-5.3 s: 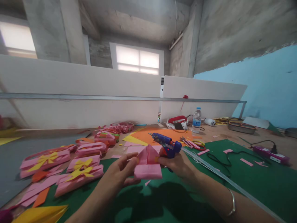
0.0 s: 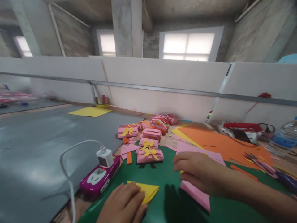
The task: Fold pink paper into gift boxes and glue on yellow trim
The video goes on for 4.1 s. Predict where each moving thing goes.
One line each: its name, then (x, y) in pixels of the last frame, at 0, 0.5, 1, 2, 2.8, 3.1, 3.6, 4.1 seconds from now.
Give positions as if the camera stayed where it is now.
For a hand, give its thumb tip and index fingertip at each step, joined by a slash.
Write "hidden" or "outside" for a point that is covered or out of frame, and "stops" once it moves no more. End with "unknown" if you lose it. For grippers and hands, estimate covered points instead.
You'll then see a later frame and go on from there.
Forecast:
pink folded paper gift box: (196, 191) (196, 191) (196, 191) (195, 182) (192, 183) (192, 182) (192, 183) (196, 182)
orange paper strip: (129, 157) (138, 158) (150, 159) (207, 191) (201, 190) (202, 193) (200, 193) (231, 149)
right hand: (178, 176)/(175, 181) (134, 146)/(135, 151) (160, 148)/(165, 157) (219, 202)/(222, 210) (218, 205)/(224, 214) (213, 197)/(220, 212) (213, 205)/(218, 212) (241, 159)/(243, 166)

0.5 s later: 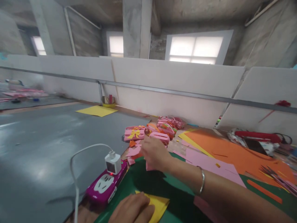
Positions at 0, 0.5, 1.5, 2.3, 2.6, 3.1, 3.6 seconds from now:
pink folded paper gift box: (209, 208) (209, 208) (208, 196) (205, 197) (205, 196) (205, 197) (209, 197)
orange paper strip: (150, 166) (164, 169) (227, 212) (220, 209) (221, 213) (219, 213) (253, 163)
right hand: (142, 151)/(144, 156) (175, 157)/(180, 168) outside outside (233, 219)/outside outside (264, 176)/(267, 184)

